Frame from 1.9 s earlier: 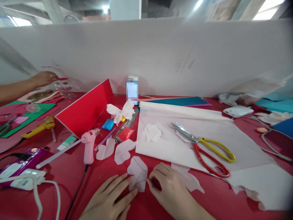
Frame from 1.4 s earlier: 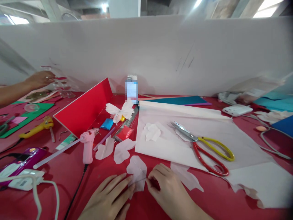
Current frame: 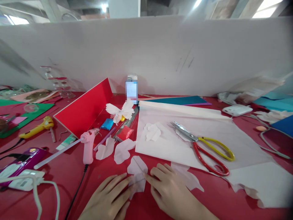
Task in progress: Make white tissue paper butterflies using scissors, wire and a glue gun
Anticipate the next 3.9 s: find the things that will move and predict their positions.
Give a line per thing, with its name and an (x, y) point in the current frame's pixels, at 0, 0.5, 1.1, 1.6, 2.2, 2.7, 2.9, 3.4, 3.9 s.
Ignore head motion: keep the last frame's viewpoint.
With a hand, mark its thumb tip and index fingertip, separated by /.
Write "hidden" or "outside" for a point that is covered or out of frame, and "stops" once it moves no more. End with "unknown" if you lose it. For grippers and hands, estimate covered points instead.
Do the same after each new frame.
left hand: (128, 197)/(136, 188) (125, 197)/(137, 189) (125, 197)/(132, 182) (124, 196)/(128, 184) (124, 196)/(129, 188) (126, 195)/(133, 188) (128, 196)/(135, 189) (124, 196)/(136, 187) (125, 196)/(137, 186)
right hand: (153, 182)/(146, 183) (154, 182)/(145, 182) (154, 179)/(150, 181) (155, 179)/(151, 186) (155, 179)/(151, 188) (162, 183)/(149, 178) (161, 186)/(148, 177) stops

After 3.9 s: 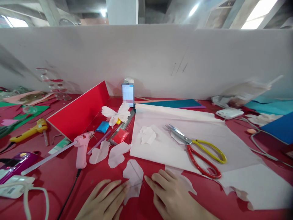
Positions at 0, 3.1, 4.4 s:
pink hot glue gun: (82, 145) (112, 168) (115, 173)
left hand: (117, 201)/(130, 190) (112, 177)/(111, 182) (116, 182)/(115, 181)
right hand: (156, 192)/(144, 180) (152, 198)/(141, 185) (152, 198)/(142, 185)

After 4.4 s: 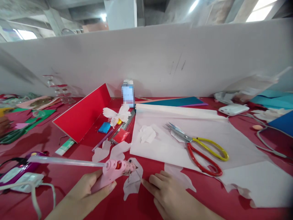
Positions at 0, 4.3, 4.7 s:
left hand: (115, 178)/(115, 177) (113, 175)/(98, 188) unknown

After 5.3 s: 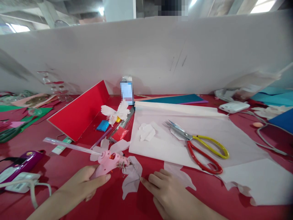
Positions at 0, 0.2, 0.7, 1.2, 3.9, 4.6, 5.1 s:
pink hot glue gun: (108, 162) (109, 161) (108, 158) (107, 157) hidden (110, 178) (110, 177)

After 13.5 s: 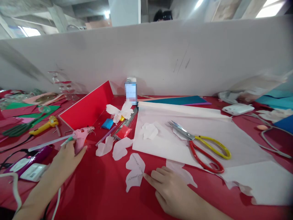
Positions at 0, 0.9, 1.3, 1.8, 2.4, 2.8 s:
white tissue wing cutout: (105, 147) (105, 147) (108, 144) (113, 143) (118, 164) (126, 180)
left hand: (84, 146)/(77, 144) (80, 148)/(73, 149) (105, 150)/(105, 148) (108, 143)/(107, 142) (115, 149)/(113, 151) (129, 170)/(126, 165)

